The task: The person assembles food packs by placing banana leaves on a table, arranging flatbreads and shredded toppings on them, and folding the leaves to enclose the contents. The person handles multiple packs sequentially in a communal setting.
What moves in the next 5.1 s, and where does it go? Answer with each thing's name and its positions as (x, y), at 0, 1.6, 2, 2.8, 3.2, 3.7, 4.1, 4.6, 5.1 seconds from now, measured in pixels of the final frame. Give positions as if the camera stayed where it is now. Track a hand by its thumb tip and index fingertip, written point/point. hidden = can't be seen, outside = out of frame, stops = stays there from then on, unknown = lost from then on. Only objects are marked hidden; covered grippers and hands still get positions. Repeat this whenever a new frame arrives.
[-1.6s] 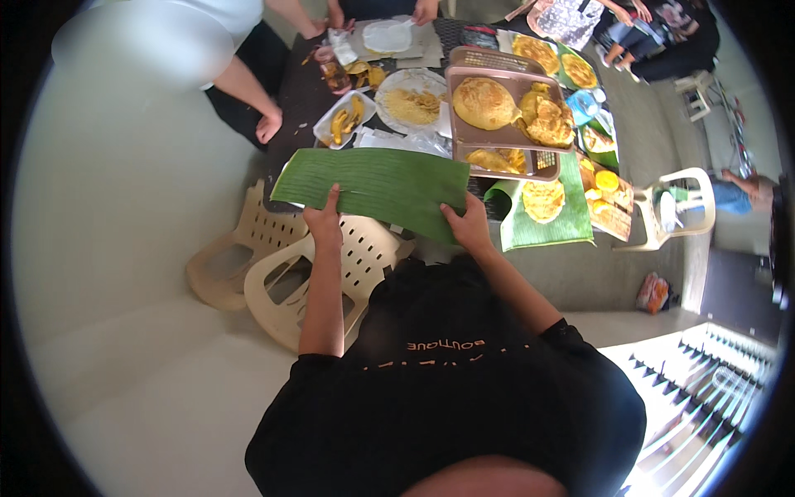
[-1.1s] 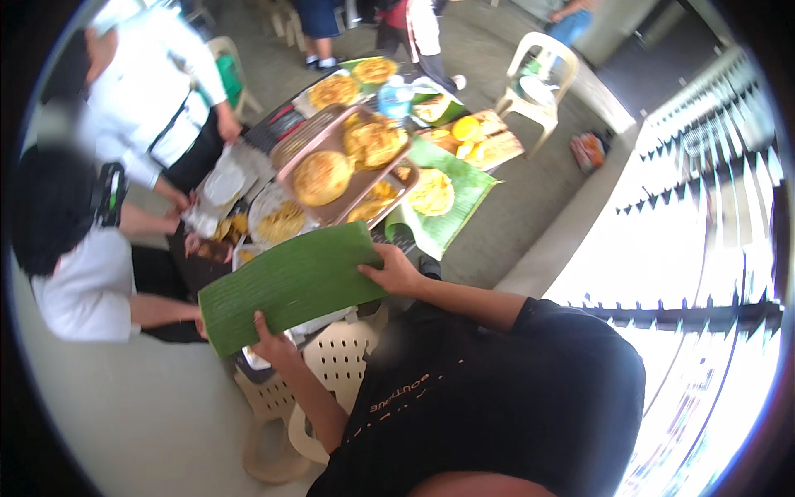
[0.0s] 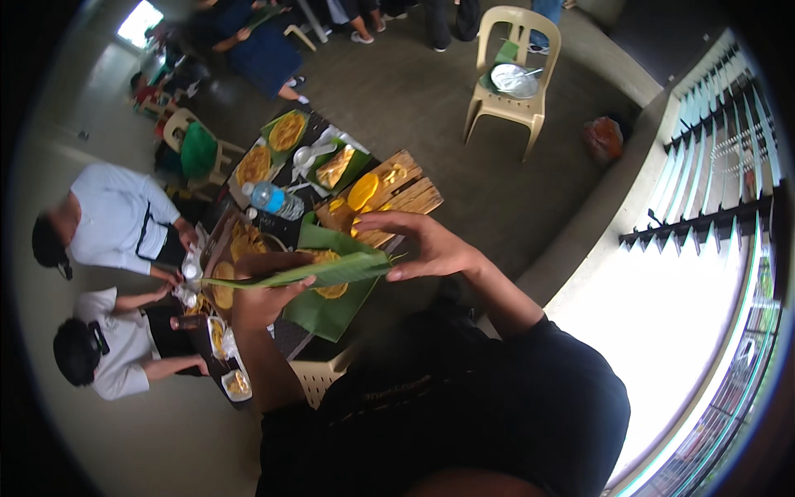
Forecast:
green banana leaf: (317, 271) (308, 244) (307, 239) (314, 256) (333, 269) (350, 286) (368, 291) (371, 289) (381, 263)
left hand: (310, 278)/(304, 255) (299, 275)/(299, 265) (300, 274)/(297, 257) (282, 278)/(285, 262) (305, 263)/(308, 240) (321, 263)/(328, 241) (332, 264)/(346, 243) (344, 265)/(360, 255) (342, 249)/(371, 254)
right hand: (388, 271)/(365, 220) (332, 263)/(328, 254) (330, 250)/(329, 242) (339, 243)/(328, 216) (370, 227)/(363, 191) (385, 260)/(367, 239) (386, 257)/(378, 245) (399, 261)/(394, 251) (401, 256)/(398, 259)

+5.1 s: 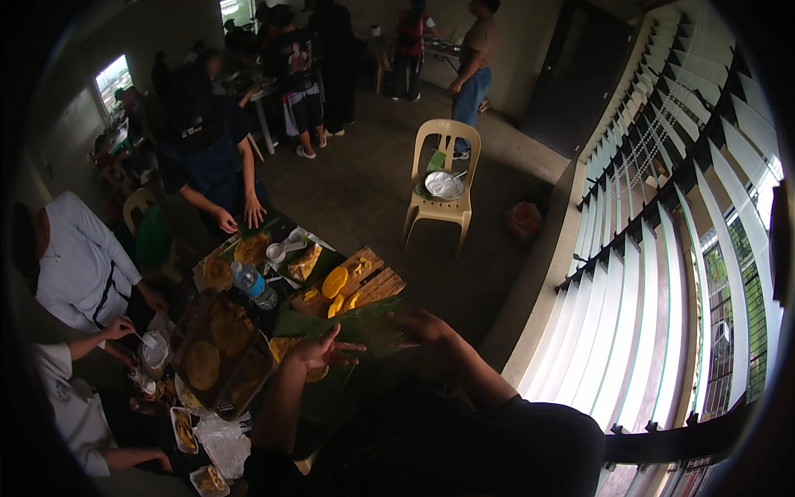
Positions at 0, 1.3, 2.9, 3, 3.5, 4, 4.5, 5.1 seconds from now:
green banana leaf: (370, 331) (361, 303) (367, 328) (366, 329) (361, 321) (351, 305) (347, 294) (349, 289)
left hand: (334, 321)/(355, 329) (337, 320)/(352, 319) (341, 344)/(344, 334) (340, 344)/(344, 335) (341, 335)/(343, 331) (338, 330)/(337, 341) (330, 321)/(335, 332) (331, 319)/(327, 321)
right hand: (392, 317)/(385, 325) (396, 303)/(394, 321) (397, 333)/(391, 329) (396, 332)/(390, 329) (386, 324)/(383, 330) (385, 322)/(380, 330) stops

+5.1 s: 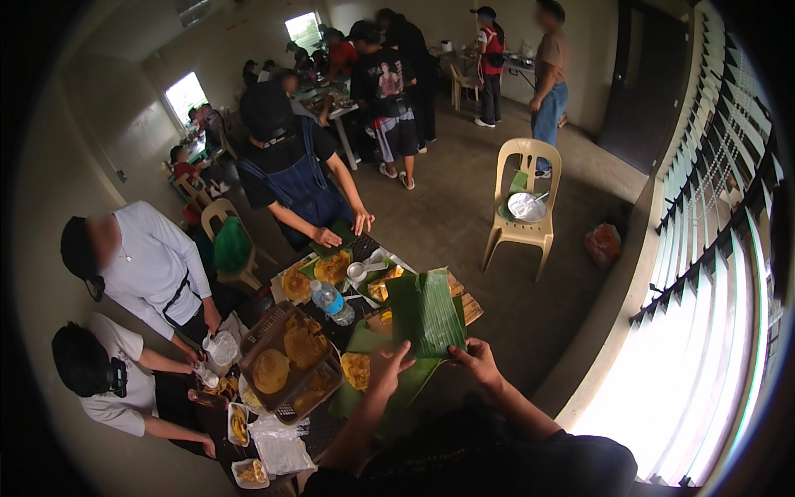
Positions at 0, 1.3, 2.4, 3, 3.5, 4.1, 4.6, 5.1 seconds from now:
green banana leaf: (426, 314) (421, 318) (420, 326) (445, 301) (454, 337) (468, 352) (437, 345) (453, 347)
left hand: (405, 342)/(401, 343) (409, 343)/(406, 332) (426, 352)/(418, 341) (451, 367)/(440, 344) (386, 296)/(377, 282) (396, 329)/(395, 322) (369, 324)/(367, 320) (442, 356)/(439, 341)
right hand: (453, 349)/(450, 349) (457, 353)/(451, 340) (460, 328)/(434, 323) (481, 307)/(455, 304) (490, 322)/(468, 320) (498, 342)/(477, 337) (508, 339)/(491, 336) (469, 337)/(454, 338)

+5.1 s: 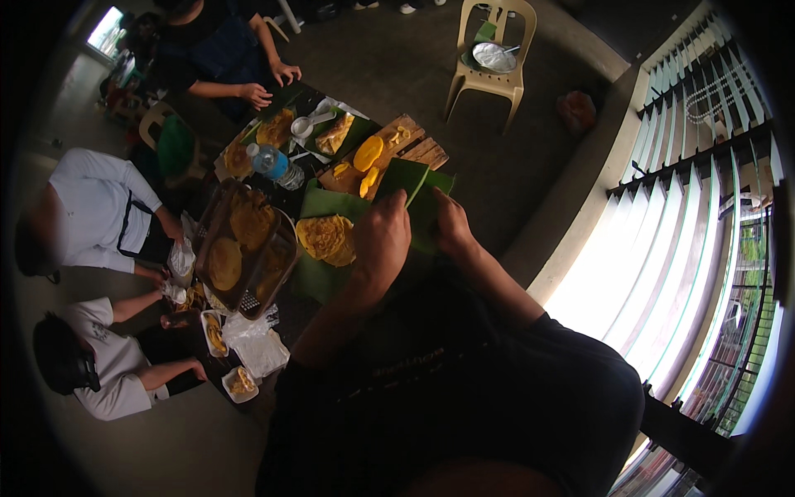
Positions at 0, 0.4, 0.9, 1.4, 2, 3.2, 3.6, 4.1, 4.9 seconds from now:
green banana leaf: (417, 199) (405, 188) (407, 201) (397, 205) (406, 195) (426, 155) (442, 118) stops
left hand: (405, 210)/(400, 192) (416, 219)/(416, 198) (353, 192)/(339, 179) (370, 201)/(357, 184) (387, 226)/(350, 180) (403, 152)/(380, 147) (425, 119)/(394, 114) (432, 121)/(395, 118) (435, 120)/(393, 115)
right hand: (436, 187)/(418, 189) (431, 175)/(409, 177) (435, 181)/(423, 181) (428, 180)/(423, 178) (441, 166)/(448, 170) (452, 134)/(464, 133) (468, 98)/(473, 94) (460, 89)/(460, 88) (465, 93)/(476, 101)

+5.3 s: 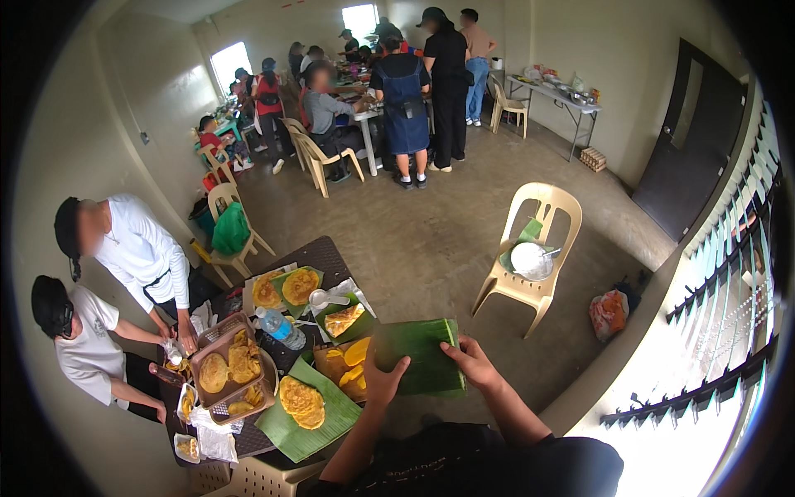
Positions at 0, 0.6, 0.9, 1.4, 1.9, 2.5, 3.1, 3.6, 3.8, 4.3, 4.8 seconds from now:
green banana leaf: (420, 357) (433, 363) (435, 368) (440, 372) (439, 371) (440, 369) (435, 372) (436, 375) (436, 370) (445, 364) (436, 367)
left hand: (408, 359)/(378, 335) (421, 369)/(390, 336) (427, 372)/(397, 336) (428, 373)/(417, 341) (428, 373)/(431, 349) (441, 391)/(430, 345) (436, 387)/(427, 347) (437, 388)/(427, 348) (438, 387)/(427, 346) stops
right hand: (446, 342)/(436, 345) (454, 342)/(429, 342) (457, 340)/(427, 341) (457, 352)/(435, 350) (456, 356)/(439, 351) (450, 356)/(429, 352) (451, 348)/(428, 347) (452, 351)/(431, 349) (450, 349)/(430, 347) (445, 363)/(431, 346) unknown

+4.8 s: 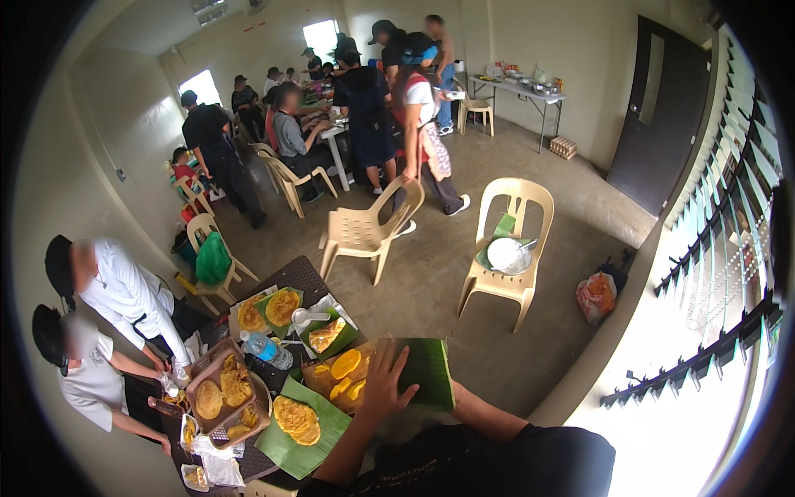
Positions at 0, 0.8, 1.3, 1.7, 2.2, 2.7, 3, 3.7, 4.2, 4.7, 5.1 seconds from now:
left hand: (421, 385)/(406, 348) (425, 392)/(407, 354) (424, 393)/(405, 355) (423, 393)/(404, 355) (422, 392)/(402, 355) (413, 386)/(400, 355) (410, 382)/(395, 354) (379, 370)/(368, 349) (394, 410)/(370, 365) (379, 393)/(373, 378) (372, 384)/(368, 382)

